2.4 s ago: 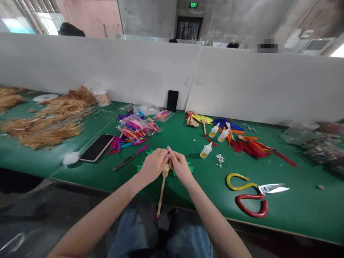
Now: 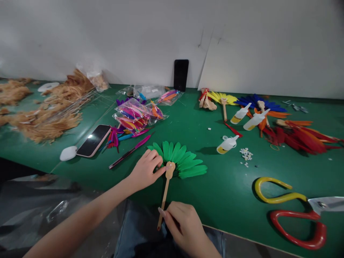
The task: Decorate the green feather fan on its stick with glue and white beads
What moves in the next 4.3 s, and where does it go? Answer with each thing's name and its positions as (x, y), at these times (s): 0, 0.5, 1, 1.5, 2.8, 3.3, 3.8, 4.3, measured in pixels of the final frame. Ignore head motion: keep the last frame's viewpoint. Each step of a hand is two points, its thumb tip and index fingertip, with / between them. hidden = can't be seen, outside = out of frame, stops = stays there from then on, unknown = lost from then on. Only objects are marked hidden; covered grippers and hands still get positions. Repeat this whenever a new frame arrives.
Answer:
small white glue bottle with yellow label: (227, 145) (227, 145) (227, 145) (227, 145) (227, 145) (227, 145) (226, 145) (174, 184)
left hand: (164, 166)/(158, 169) (166, 164)/(159, 170) (167, 165)/(159, 170) (166, 163)/(159, 169) (166, 163)/(160, 169) (149, 173)/(150, 179) (157, 205)/(160, 212) (150, 187)/(166, 190)
right hand: (163, 211)/(165, 226) (163, 213)/(165, 225) (154, 224)/(153, 205) (156, 219)/(152, 206) (158, 217)/(152, 205) (228, 187)/(223, 183) (215, 145)/(223, 139) (164, 185)/(167, 172)

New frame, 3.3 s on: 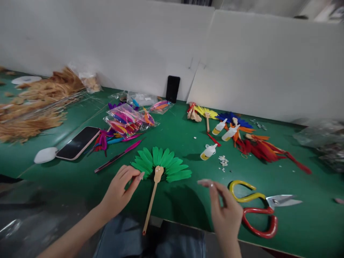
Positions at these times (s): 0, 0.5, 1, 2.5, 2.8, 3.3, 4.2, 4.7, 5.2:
small white glue bottle with yellow label: (209, 152) (208, 152) (163, 184) (134, 185) (135, 183) (135, 189) (137, 179) (142, 157) (180, 148)
left hand: (139, 175)/(140, 182) (145, 206)/(148, 213) (141, 187)/(155, 191) (140, 181)/(145, 172) (140, 181)/(146, 172) (138, 181)/(144, 180) (151, 179)/(143, 173) (139, 150)/(146, 152) (153, 155)/(158, 158)
right hand: (208, 187)/(204, 184) (199, 152)/(206, 148) (156, 183)/(158, 172) (143, 185)/(147, 164) (145, 182)/(145, 171) (152, 187)/(156, 166) (156, 188)/(156, 167) (174, 177)/(174, 167) (176, 147)/(177, 143)

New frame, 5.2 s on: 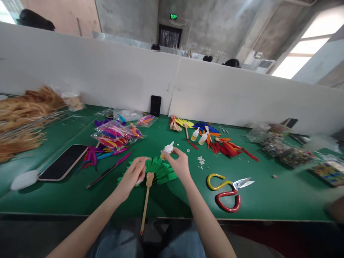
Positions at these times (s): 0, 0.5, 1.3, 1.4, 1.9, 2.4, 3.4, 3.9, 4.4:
small white glue bottle with yellow label: (167, 150) (175, 146) stops
left hand: (146, 160)/(150, 163) (139, 183)/(139, 191) (131, 176)/(134, 185) (132, 174)/(135, 184) (131, 170)/(134, 180) (131, 173)/(133, 183) (160, 155)/(157, 162) (166, 142)/(162, 154) (183, 147)/(182, 157)
right hand: (164, 152)/(164, 149) (171, 146)/(174, 145) (199, 157)/(204, 163) (200, 158)/(203, 163) (200, 155)/(204, 160) (201, 155)/(204, 161) (170, 149)/(164, 157) (173, 151)/(170, 162) (185, 148)/(181, 159)

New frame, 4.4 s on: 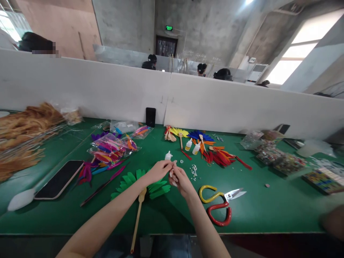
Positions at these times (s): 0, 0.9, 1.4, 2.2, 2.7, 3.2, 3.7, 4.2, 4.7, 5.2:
left hand: (173, 163)/(173, 171) (176, 168)/(173, 175) (147, 185)/(138, 195) (131, 199)/(124, 214) (130, 199)/(125, 210) stops
right hand: (175, 164)/(172, 175) (182, 168)/(180, 177) (194, 169)/(192, 171) (193, 166)/(194, 168) (195, 169)/(196, 172) (195, 169)/(198, 171) (195, 169)/(197, 171) (197, 168)/(199, 170) (199, 169)/(200, 171) (199, 170)/(199, 173)

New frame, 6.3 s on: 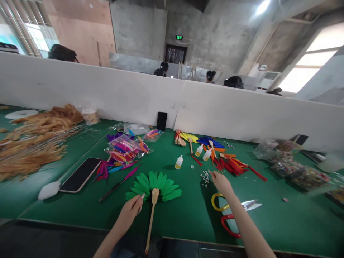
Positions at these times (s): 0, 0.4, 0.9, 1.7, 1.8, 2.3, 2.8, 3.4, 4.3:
left hand: (144, 197)/(140, 209) (144, 197)/(140, 208) (142, 198)/(139, 209) (143, 199)/(139, 212) (143, 200)/(139, 212) (144, 200)/(139, 213) (144, 200)/(140, 213) (144, 200)/(140, 213) (145, 206)/(145, 215)
right hand: (210, 172)/(212, 179) (212, 172)/(215, 180) (178, 194)/(181, 206) (170, 188)/(171, 195) (168, 189)/(169, 194) (157, 193)/(159, 195) (156, 192)/(161, 196) (157, 191)/(164, 195) (162, 193)/(165, 195)

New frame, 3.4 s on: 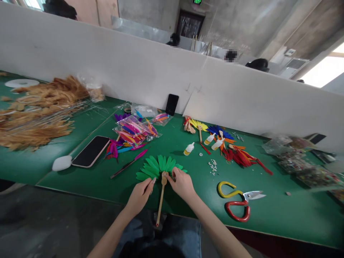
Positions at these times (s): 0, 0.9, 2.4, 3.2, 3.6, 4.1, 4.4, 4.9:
left hand: (155, 181)/(150, 192) (155, 186)/(155, 194) (160, 198)/(167, 193) stops

